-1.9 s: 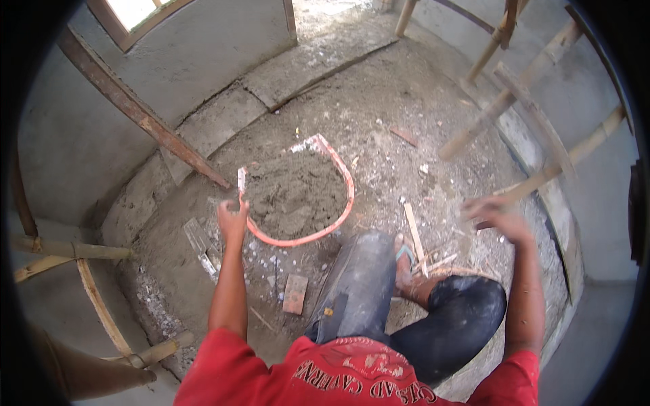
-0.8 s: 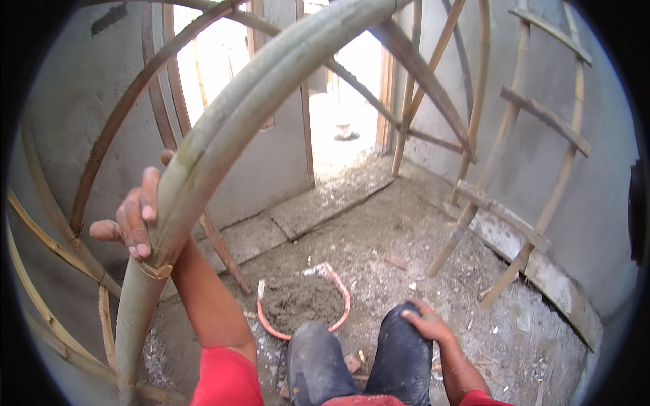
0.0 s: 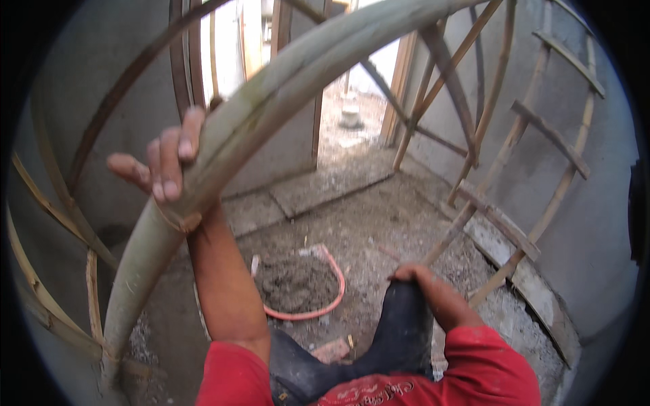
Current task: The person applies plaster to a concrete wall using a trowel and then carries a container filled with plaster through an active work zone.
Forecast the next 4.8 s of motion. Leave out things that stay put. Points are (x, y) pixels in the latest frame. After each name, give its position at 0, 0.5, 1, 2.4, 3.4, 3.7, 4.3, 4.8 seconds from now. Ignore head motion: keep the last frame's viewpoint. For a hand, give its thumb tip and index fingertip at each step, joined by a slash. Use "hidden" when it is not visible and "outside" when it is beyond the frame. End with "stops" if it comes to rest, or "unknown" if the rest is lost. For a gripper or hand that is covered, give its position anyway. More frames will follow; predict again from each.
orange plastic scoop filled with plaster: (298, 283) (298, 283) (296, 297) (381, 218) (373, 219) (374, 235) (380, 219) (383, 215)
left hand: (116, 163)/(160, 200) (186, 219)/(194, 217) (243, 300)/(241, 308) (358, 196)/(352, 206) (349, 197)/(341, 206) (386, 191)/(389, 189) (353, 198)/(350, 203) (359, 200)/(353, 209)
right hand: (391, 281)/(388, 280) (343, 274)/(348, 268) (330, 284)/(331, 292) (409, 211)/(408, 224) (406, 217)/(406, 230) (412, 218)/(411, 228) (414, 219)/(412, 228) (409, 210)/(408, 218)

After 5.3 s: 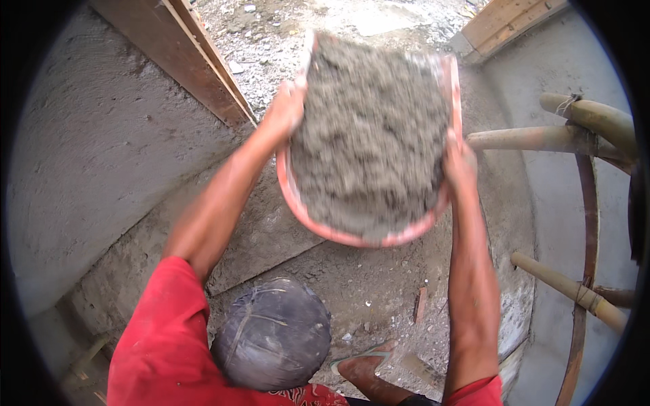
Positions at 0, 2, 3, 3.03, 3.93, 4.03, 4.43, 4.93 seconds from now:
orange plastic scoop filled with plaster: (370, 139) (316, 62) (310, 47) (310, 47) (310, 47) (310, 47) (310, 47) (312, 54)
left hand: (304, 80)/(297, 91) (237, 62)/(234, 79) (257, 1)/(236, 1) (257, 1)/(236, 2) (259, 3)/outside (257, 3)/outside (255, 3)/(238, 6) (236, 71)/(253, 95)
right hand: (448, 134)/(445, 156) (356, 14)/(365, 5) (355, 22)/(363, 14) (357, 23)/(365, 15) (347, 6)/(339, 5) (338, 2)/outside (330, 5)/(327, 6) (358, 35)/(372, 51)

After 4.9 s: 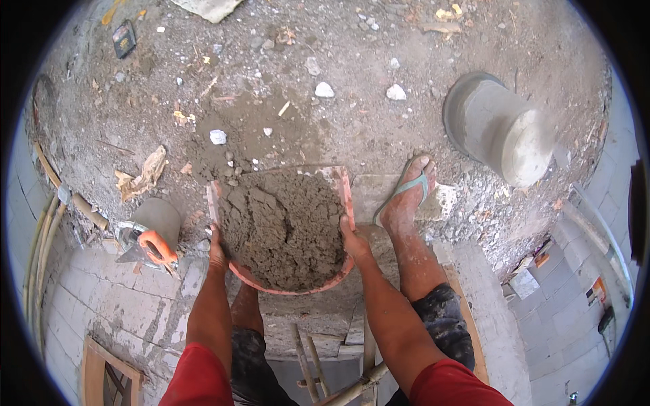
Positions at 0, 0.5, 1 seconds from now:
orange plastic scoop filled with plaster: (283, 229) (296, 200) (377, 54)
left hand: (213, 226)/(229, 224) (212, 220)/(231, 213) (299, 5)/(279, 41)
right hand: (341, 221)/(344, 232) (378, 209)/(372, 214) (462, 89)/(438, 104)

